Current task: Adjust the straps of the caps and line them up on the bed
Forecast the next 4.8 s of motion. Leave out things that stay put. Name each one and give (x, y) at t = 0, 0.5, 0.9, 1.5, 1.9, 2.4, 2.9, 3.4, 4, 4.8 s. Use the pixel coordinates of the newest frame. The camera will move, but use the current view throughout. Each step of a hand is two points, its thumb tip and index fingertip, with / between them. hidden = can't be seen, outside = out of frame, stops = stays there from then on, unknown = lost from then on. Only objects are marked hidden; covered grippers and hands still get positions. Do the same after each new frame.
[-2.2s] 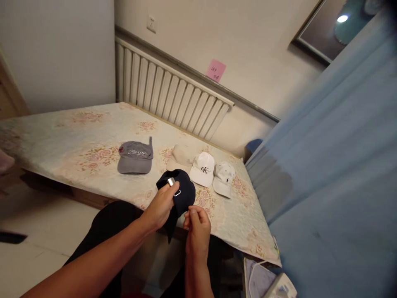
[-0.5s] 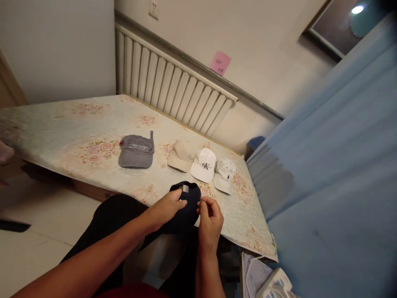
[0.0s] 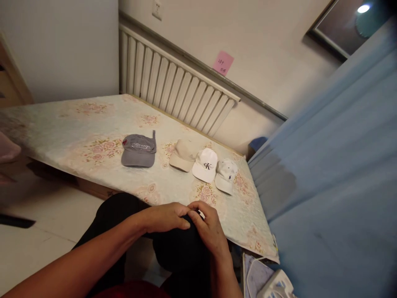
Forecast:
dark navy baseball cap: (179, 240) (176, 250) (175, 252) (176, 250) (174, 250) (175, 253) (170, 250) (177, 254) (180, 254) (171, 254)
left hand: (187, 227)/(190, 229) (175, 230)/(170, 228) (178, 228)/(171, 230) (169, 228)/(166, 229) (181, 222)/(174, 226) (184, 226)/(175, 228) (181, 225)/(175, 227) (193, 229)/(187, 235) (192, 230)/(187, 234) (183, 226)/(176, 232)
right hand: (190, 210)/(186, 212) (188, 220)/(189, 227) (185, 225)/(187, 233) (193, 219)/(195, 227) (187, 221)/(192, 228) (184, 221)/(189, 229) (187, 224)/(188, 233) (192, 224)/(192, 234) (197, 225)/(195, 236) (190, 232)/(190, 242)

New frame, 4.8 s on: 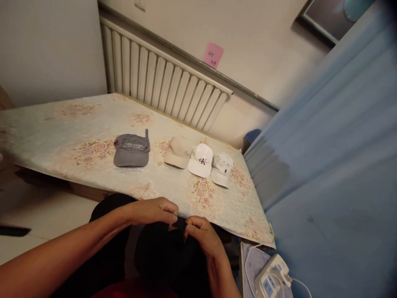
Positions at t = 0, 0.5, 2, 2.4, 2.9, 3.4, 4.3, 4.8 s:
dark navy baseball cap: (166, 249) (163, 249) (162, 247) (154, 241) (156, 239) (171, 219) (182, 201) (176, 210)
left hand: (176, 222)/(170, 228) (168, 219)/(163, 224) (178, 218)/(170, 222) (169, 211)/(160, 213) (173, 217)/(166, 218) (178, 174)/(178, 175) (166, 195)/(172, 192) (167, 192)/(175, 194)
right hand: (184, 227)/(185, 236) (186, 233)/(189, 239) (179, 221)/(185, 228) (179, 225)/(185, 231) (177, 229)/(186, 235) (192, 214)/(190, 214) (208, 194)/(205, 188) (204, 203)/(199, 196)

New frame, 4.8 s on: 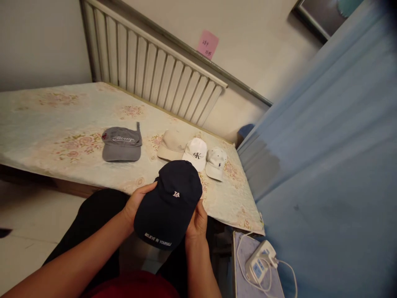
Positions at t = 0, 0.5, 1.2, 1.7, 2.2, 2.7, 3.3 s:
dark navy baseball cap: (170, 204) (177, 211) (193, 211) (187, 218) (177, 194) (173, 188) (164, 193)
left hand: (160, 187)/(168, 188) (169, 190)/(180, 194) (190, 190)/(201, 197) (184, 195)/(195, 201) (174, 183)/(183, 185) (177, 177)/(179, 178) (175, 179)/(171, 180)
right hand: (198, 196)/(193, 190) (202, 202)/(195, 195) (213, 206)/(205, 201) (208, 210)/(198, 205) (196, 203)/(185, 202) (178, 215)/(174, 212) (156, 244)/(165, 210)

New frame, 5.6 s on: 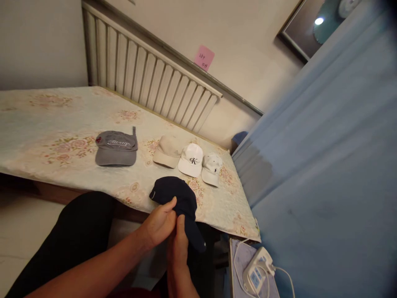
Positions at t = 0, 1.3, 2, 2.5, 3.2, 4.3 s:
dark navy baseball cap: (178, 202) (186, 206) stops
left hand: (179, 198)/(190, 198) (174, 195)/(183, 190) (171, 194)/(180, 191) (171, 195)/(180, 193) stops

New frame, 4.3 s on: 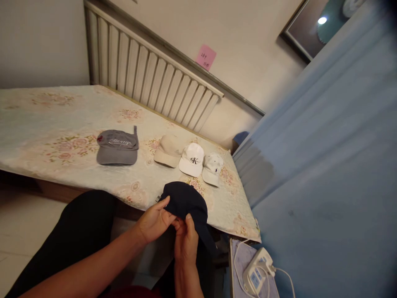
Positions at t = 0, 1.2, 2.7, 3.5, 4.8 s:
left hand: (171, 197)/(179, 192) (171, 199)/(178, 193) (171, 199)/(178, 194) (171, 199)/(178, 193) (178, 204)/(186, 202)

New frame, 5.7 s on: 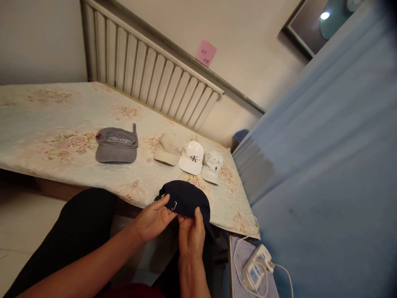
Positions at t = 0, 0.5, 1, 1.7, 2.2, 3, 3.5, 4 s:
dark navy baseball cap: (187, 201) (186, 195) (185, 174) (178, 166) stops
left hand: (171, 195)/(176, 185) (170, 190)/(176, 182) (170, 170)/(173, 168) (166, 165)/(165, 163) (167, 165)/(167, 164) stops
right hand: (199, 207)/(198, 195) (198, 199)/(197, 189) (192, 175)/(192, 171) (184, 165)/(184, 163) (180, 163)/(181, 160) (179, 162)/(182, 159) (177, 162)/(180, 160) (187, 161)/(186, 159)

